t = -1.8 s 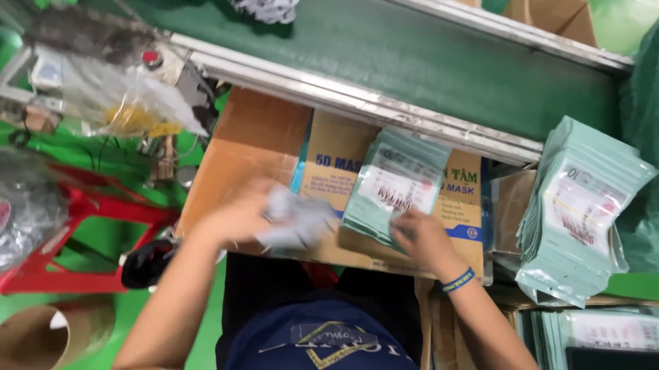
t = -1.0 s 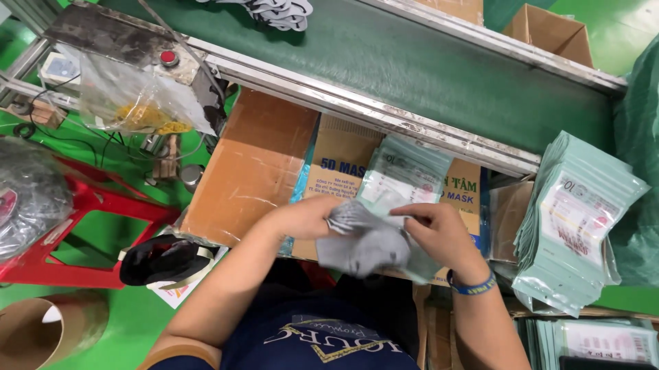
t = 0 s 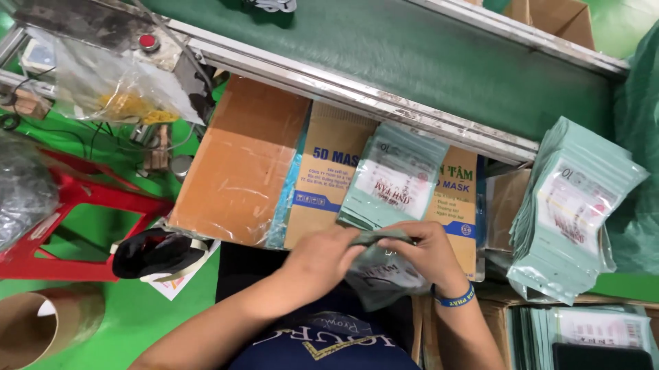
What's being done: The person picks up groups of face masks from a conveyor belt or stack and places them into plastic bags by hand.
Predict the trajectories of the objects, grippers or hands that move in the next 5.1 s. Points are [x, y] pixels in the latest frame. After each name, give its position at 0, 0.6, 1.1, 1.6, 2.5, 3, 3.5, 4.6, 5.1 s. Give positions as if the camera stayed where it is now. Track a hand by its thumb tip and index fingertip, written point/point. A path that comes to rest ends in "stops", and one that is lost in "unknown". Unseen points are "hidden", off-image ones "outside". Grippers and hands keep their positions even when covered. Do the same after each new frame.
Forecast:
stack of grey face masks: [386, 275] [371, 281] [376, 267] [373, 275] [378, 290] [377, 314] [373, 285] [322, 234] [322, 238]
green printed plastic bag: [386, 269] [371, 274] [378, 261] [375, 267] [378, 283] [380, 303] [375, 277] [323, 229] [324, 234]
left hand: [360, 250]/[359, 236] [354, 252]/[355, 243] [357, 258]/[355, 245] [343, 253]/[337, 246] [359, 278]/[357, 271] [339, 292]/[327, 281] [365, 259]/[364, 252] [309, 216]/[311, 206] unknown
right hand: [384, 245]/[380, 235] [380, 256]/[377, 239] [387, 255]/[381, 243] [406, 253]/[398, 243] [394, 273]/[385, 265] [425, 280]/[422, 268] [396, 258]/[393, 254] [343, 219]/[333, 207] [333, 236]/[333, 230]

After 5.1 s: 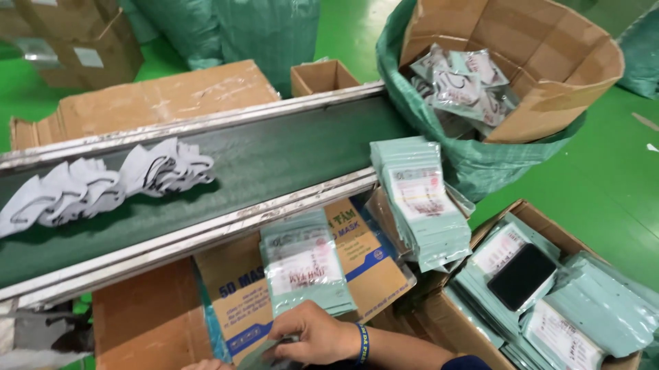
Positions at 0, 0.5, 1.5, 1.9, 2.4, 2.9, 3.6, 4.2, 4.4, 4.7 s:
stack of grey face masks: [266, 362] [305, 230] hidden hidden hidden hidden hidden hidden hidden hidden
green printed plastic bag: [266, 357] [300, 217] hidden hidden hidden hidden hidden hidden hidden hidden
stack of grey face masks: [167, 169] [167, 169] [239, 155] [219, 303] [214, 358] [209, 357] [321, 360] [259, 333] [273, 292] [319, 355]
green printed plastic bag: [304, 267] [304, 267] [304, 267] [304, 267] [304, 267] [304, 267] [293, 271] [298, 281] [297, 273] [312, 352]
right hand: [275, 352]/[272, 345] [352, 174]/[350, 170] [260, 235]/[267, 193] [255, 297]/[252, 266] [242, 356]/[221, 315] [232, 368]/[218, 356] [321, 293]/[313, 283] [296, 297]/[285, 289] [285, 311]/[273, 281] [305, 357]/[284, 324]

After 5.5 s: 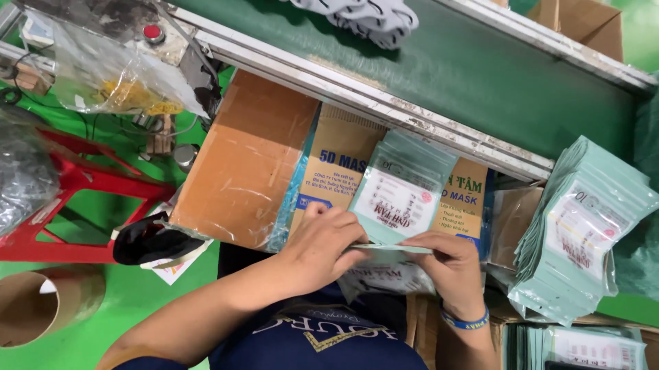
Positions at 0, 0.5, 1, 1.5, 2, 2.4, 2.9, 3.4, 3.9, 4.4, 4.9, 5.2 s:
stack of grey face masks: [383, 277] [374, 267] [365, 271] [352, 265] hidden hidden hidden hidden hidden hidden hidden hidden
green printed plastic bag: [383, 269] [372, 262] [366, 267] [362, 261] hidden hidden hidden hidden hidden hidden hidden hidden
stack of grey face masks: [371, 18] [371, 18] [371, 18] [371, 18] [371, 18] [370, 23] [392, 157] [281, 205] [281, 217] [302, 210] [339, 215] [281, 180]
left hand: [360, 255]/[356, 249] [350, 249]/[348, 235] [340, 253]/[339, 243] [308, 234]/[304, 222] [353, 107]/[355, 67] [360, 41]/[367, 33] [377, 146]/[371, 70] [280, 237]/[280, 167] [290, 234]/[287, 187] [293, 233]/[290, 185] [316, 239]/[316, 194] [275, 205]/[278, 189]
right hand: [414, 256]/[406, 245] [400, 248]/[392, 238] [404, 256]/[395, 243] [413, 240]/[408, 238] [640, 212]/[622, 204] [464, 179]/[459, 174] [390, 175]/[394, 153] [298, 229]/[299, 195] [296, 234]/[293, 186] [307, 230]/[301, 201] [313, 251]/[318, 225] [390, 247]/[391, 238]

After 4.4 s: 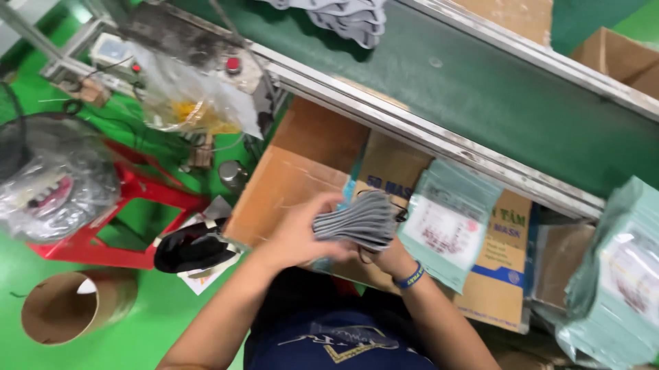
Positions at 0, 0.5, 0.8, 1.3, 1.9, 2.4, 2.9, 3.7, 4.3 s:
stack of grey face masks: [356, 221] [397, 228] [338, 192] [410, 318] [405, 253] [429, 233] [450, 278] [431, 286] hidden
green printed plastic bag: [447, 226] [447, 226] [448, 225] [437, 224] [453, 240] [424, 233] [446, 264] [432, 276] hidden
stack of grey face masks: [345, 16] [345, 16] [345, 16] [345, 16] [345, 16] [345, 16] [345, 16] [345, 16] [427, 58]
left hand: [338, 244]/[337, 199] [364, 251]/[364, 209] [322, 216]/[325, 202] [377, 311]/[379, 303] [384, 244]/[390, 233] [394, 255]/[405, 241] [429, 254]/[428, 219] [384, 243]/[377, 236] [398, 95]/[412, 55]
right hand: [348, 244]/[346, 215] [357, 263]/[363, 239] [427, 268]/[428, 260] [428, 264]/[428, 252] [434, 246]/[431, 229] [384, 280]/[389, 264] [452, 252]/[452, 237] [446, 244]/[440, 240] outside/[656, 242]

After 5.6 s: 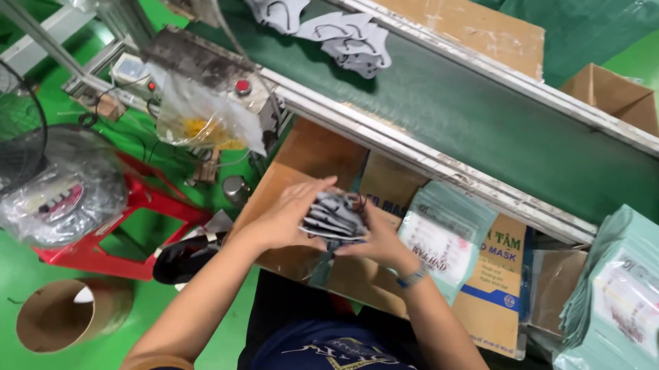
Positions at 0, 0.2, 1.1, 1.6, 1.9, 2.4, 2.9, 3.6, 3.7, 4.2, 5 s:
stack of grey face masks: [335, 218] [320, 225] [322, 215] [407, 331] [425, 286] [412, 239] [407, 312] [411, 296] [407, 291] [434, 279] hidden
green printed plastic bag: [441, 243] [441, 243] [428, 232] [425, 238] [429, 250] [411, 234] [397, 309] [395, 296] [387, 288] [385, 272] hidden
left hand: [327, 246]/[336, 179] [324, 257]/[326, 203] [305, 238]/[312, 213] [370, 319]/[366, 312] [371, 281]/[389, 268] [380, 247]/[390, 240] [381, 307]/[380, 299] [379, 282]/[375, 275] [379, 277]/[375, 269] [350, 270]/[337, 265] [385, 123]/[395, 70]
right hand: [339, 250]/[349, 198] [328, 248]/[335, 219] [413, 273]/[413, 264] [406, 267]/[407, 248] [427, 266]/[416, 252] [382, 262]/[394, 230] [396, 293]/[394, 286] [422, 282]/[417, 275] [407, 278]/[403, 271] [413, 272]/[409, 266] [618, 259]/[609, 251]

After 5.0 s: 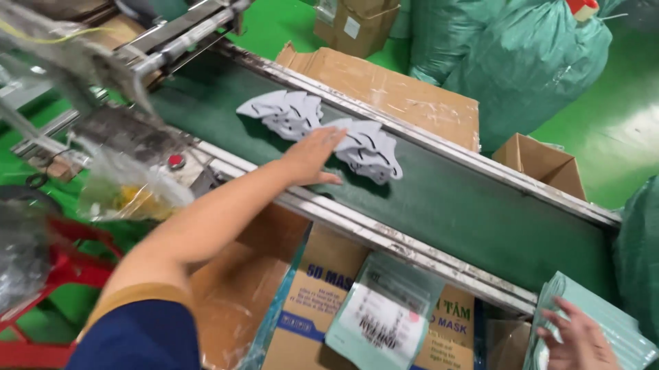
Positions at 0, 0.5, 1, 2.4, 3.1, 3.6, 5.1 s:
stack of grey face masks: [366, 149] [406, 157] [425, 215] [278, 309] [278, 302] [298, 331] [347, 306]
green printed plastic bag: [381, 317] [381, 317] [381, 317] [381, 317] [381, 317] [381, 317] [394, 344]
left hand: [338, 183]/[345, 133] [393, 166]/[391, 167] [391, 174]/[392, 167] [273, 312]/[278, 279] [268, 298]/[274, 273] [275, 335]/[288, 303] [338, 320]/[340, 305]
right hand: [575, 316]/[567, 307] [379, 230]/[410, 204] [422, 221]/[428, 212] [282, 324]/[286, 286] [284, 329]/[291, 291] [337, 350]/[336, 332] [348, 332]/[355, 303]

